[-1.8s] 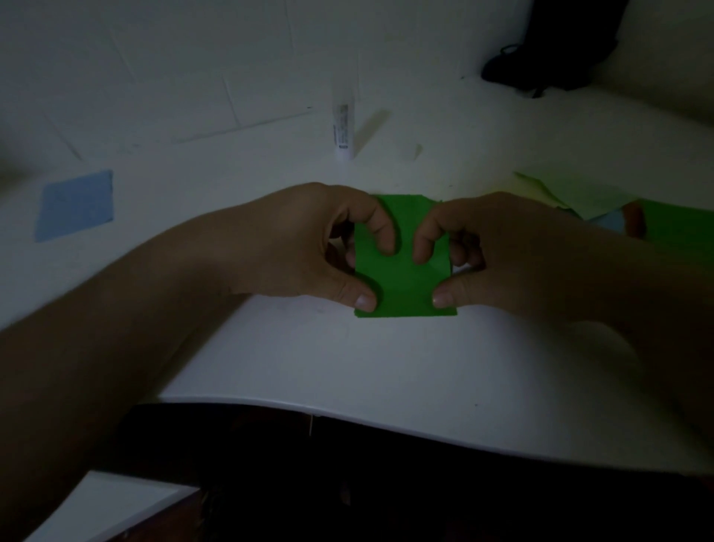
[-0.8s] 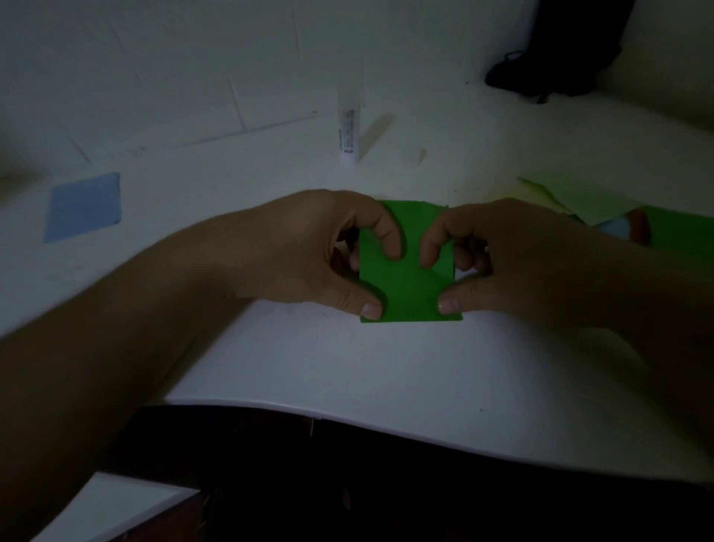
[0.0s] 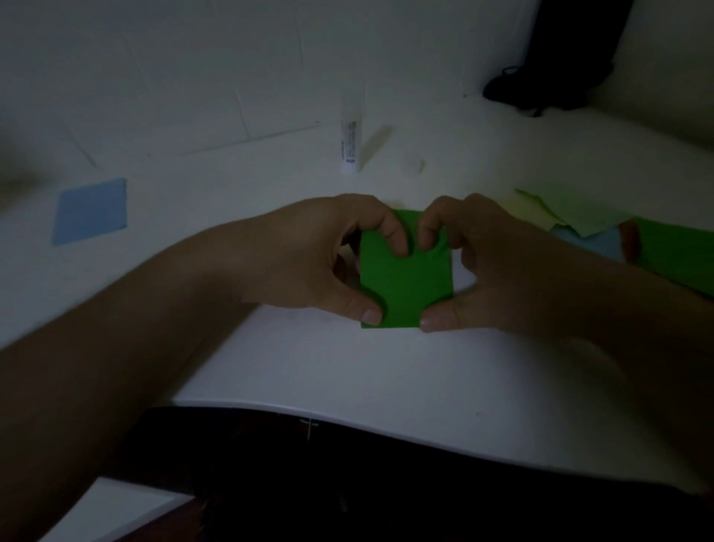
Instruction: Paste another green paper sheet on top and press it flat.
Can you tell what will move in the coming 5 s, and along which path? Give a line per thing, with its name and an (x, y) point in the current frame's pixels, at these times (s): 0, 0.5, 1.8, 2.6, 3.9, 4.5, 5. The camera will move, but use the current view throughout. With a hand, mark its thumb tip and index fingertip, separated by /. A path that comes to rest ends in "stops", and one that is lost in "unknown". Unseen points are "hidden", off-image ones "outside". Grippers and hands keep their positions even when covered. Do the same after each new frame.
left hand: (379, 320)/(404, 254) (377, 320)/(407, 254) (397, 309)/(409, 256) (393, 291)/(403, 250) (392, 282)/(396, 234) (391, 258)/(395, 217) (386, 255)/(393, 205)
right hand: (422, 334)/(422, 252) (398, 322)/(395, 190) (392, 303)/(383, 192) (392, 287)/(382, 190) (409, 265)/(398, 183) (413, 252)/(405, 175) (422, 242)/(413, 172)

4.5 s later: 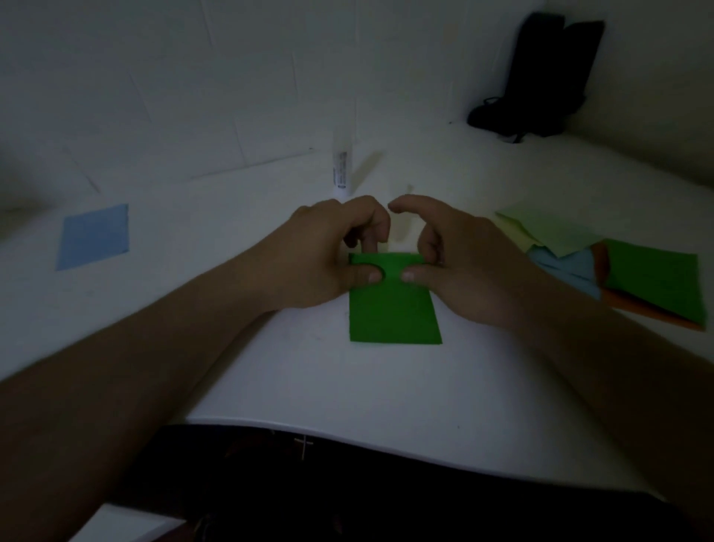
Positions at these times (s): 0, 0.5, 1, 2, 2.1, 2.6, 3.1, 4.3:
left hand: (379, 279)/(382, 241) (374, 276)/(379, 230) (373, 277)/(380, 227) (383, 268)/(383, 222) (383, 266)/(383, 221) (372, 257)/(374, 215) (370, 253)/(373, 207) (371, 309)/(388, 258)
right hand: (400, 273)/(391, 202) (408, 264)/(398, 199) (391, 273)/(387, 217) (378, 267)/(397, 235) (377, 266)/(396, 234) (397, 258)/(407, 228) (390, 253)/(402, 225) (435, 230)/(422, 240)

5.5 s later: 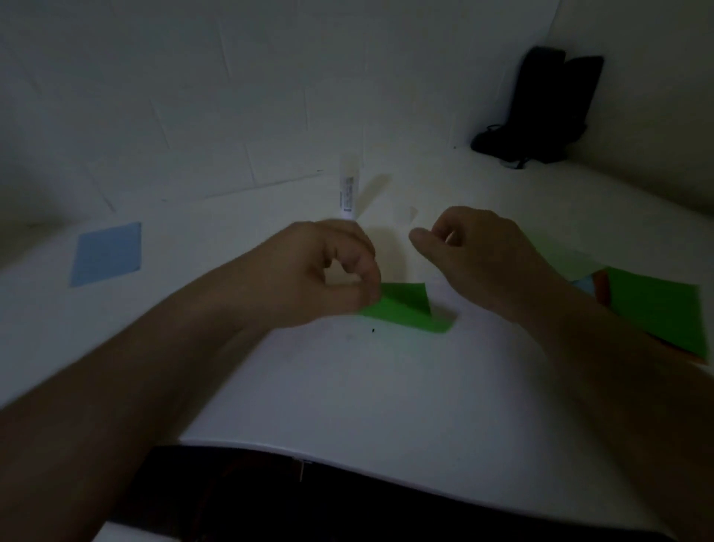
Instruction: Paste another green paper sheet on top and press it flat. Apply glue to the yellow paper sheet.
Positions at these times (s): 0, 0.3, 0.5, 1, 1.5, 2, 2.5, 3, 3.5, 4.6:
bright green paper sheet: (399, 307) (410, 251) (412, 223) (390, 247) (383, 222) (324, 197) (125, 230) (113, 252) (128, 248) (106, 253)
pale green paper sheet: (564, 259) (564, 259) (564, 259) (564, 259) (564, 259) (564, 259) hidden hidden hidden (559, 238)
left hand: (373, 289)/(378, 288) (379, 251)/(378, 248) (389, 268)/(361, 273) (354, 232)/(361, 197) (361, 274)/(374, 207) (263, 245)/(280, 171) (76, 247)/(71, 184) (74, 266)/(90, 234) (141, 257)/(115, 237) (484, 270)/(500, 255)
right hand: (415, 225)/(438, 250) (434, 203)/(430, 215) (437, 214)/(450, 176) (415, 242)/(429, 228) (404, 271)/(414, 166) (341, 237)/(336, 136) (143, 231)/(127, 182) (140, 250)/(127, 214) (174, 232)/(154, 216) (506, 243)/(523, 209)

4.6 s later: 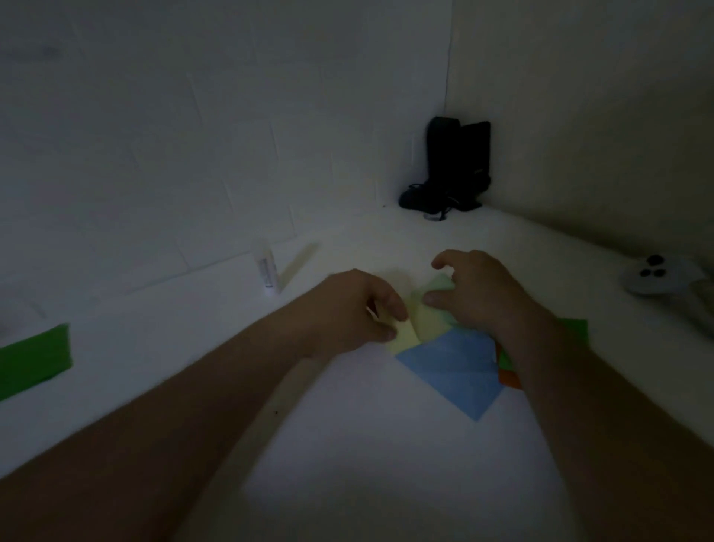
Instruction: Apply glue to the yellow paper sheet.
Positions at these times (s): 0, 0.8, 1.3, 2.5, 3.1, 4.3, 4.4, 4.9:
yellow paper sheet: (411, 330) (377, 340) (272, 331) (271, 349) (266, 361) (281, 380) (282, 381) (292, 387)
pale green paper sheet: (443, 297) (414, 299) (365, 333) hidden (294, 296) (378, 290) hidden hidden
white glue stick: (267, 269) (267, 269) (267, 269) (267, 269) (267, 269) (267, 269) (267, 269) (266, 228)
left hand: (388, 333)/(400, 317) (397, 318)/(388, 300) (286, 337)/(276, 299) (270, 372)/(272, 326) (249, 334)/(243, 326) (269, 381)/(251, 349) (270, 376)/(253, 351) (265, 385)/(259, 354)
right hand: (415, 300)/(431, 265) (424, 261)/(417, 244) (375, 295)/(372, 290) (338, 347)/(339, 336) (249, 280)/(284, 251) (367, 272)/(376, 236) (306, 269)/(321, 246) (252, 238)/(280, 248)

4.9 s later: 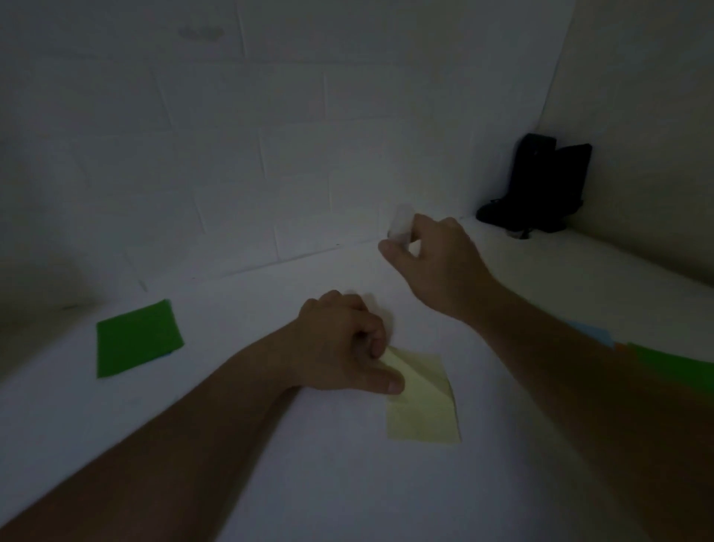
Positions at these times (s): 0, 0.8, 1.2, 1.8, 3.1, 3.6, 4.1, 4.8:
white glue stick: (399, 229) (456, 272) (412, 309) (418, 303) (438, 349) (433, 353) (440, 355) (458, 352)
left hand: (402, 390)/(376, 356) (416, 383)/(394, 356) (409, 383)/(367, 335) (404, 403)/(371, 339) (399, 415)/(374, 341) stops
right hand: (386, 237)/(404, 250) (439, 273)/(427, 273) (391, 305)/(410, 334) (399, 300)/(409, 325) (424, 355)/(420, 340) (422, 374)/(413, 349) (443, 366)/(429, 351) (444, 362)/(437, 352)

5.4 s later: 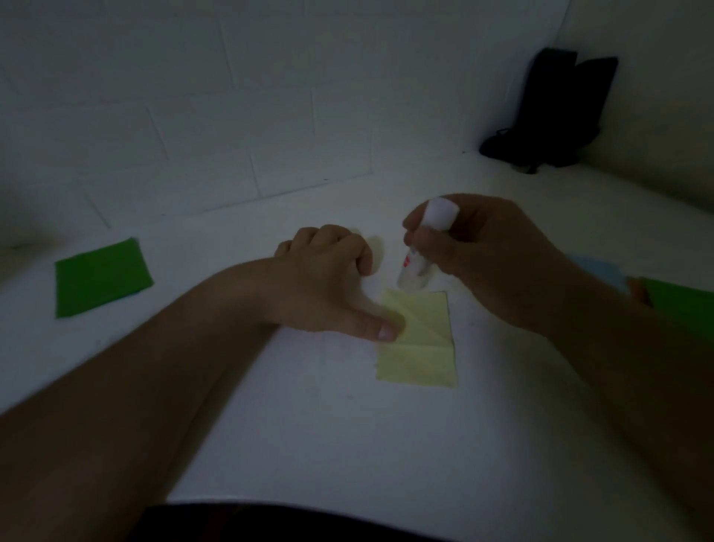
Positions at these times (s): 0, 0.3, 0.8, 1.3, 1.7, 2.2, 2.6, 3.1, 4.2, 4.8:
white glue stick: (426, 244) (397, 264) (409, 243) (434, 234) (412, 249) (445, 261) (413, 259) (462, 243) (388, 268) (439, 271)
left hand: (393, 331)/(363, 276) (393, 335)/(364, 276) (392, 338)/(364, 266) (395, 343)/(390, 274) (394, 340)/(393, 264) (399, 339)/(390, 275) (398, 340)/(390, 272) (386, 353)/(391, 277) (390, 350)/(391, 279) (385, 354)/(391, 277)
right hand: (411, 239)/(409, 235) (375, 284)/(388, 271) (375, 262)/(393, 251) (405, 239)/(413, 239) (382, 268)/(402, 259) (425, 281)/(431, 274) (394, 274)/(411, 274) (434, 255)/(449, 256) (370, 279)/(384, 272) (419, 288)/(438, 283)

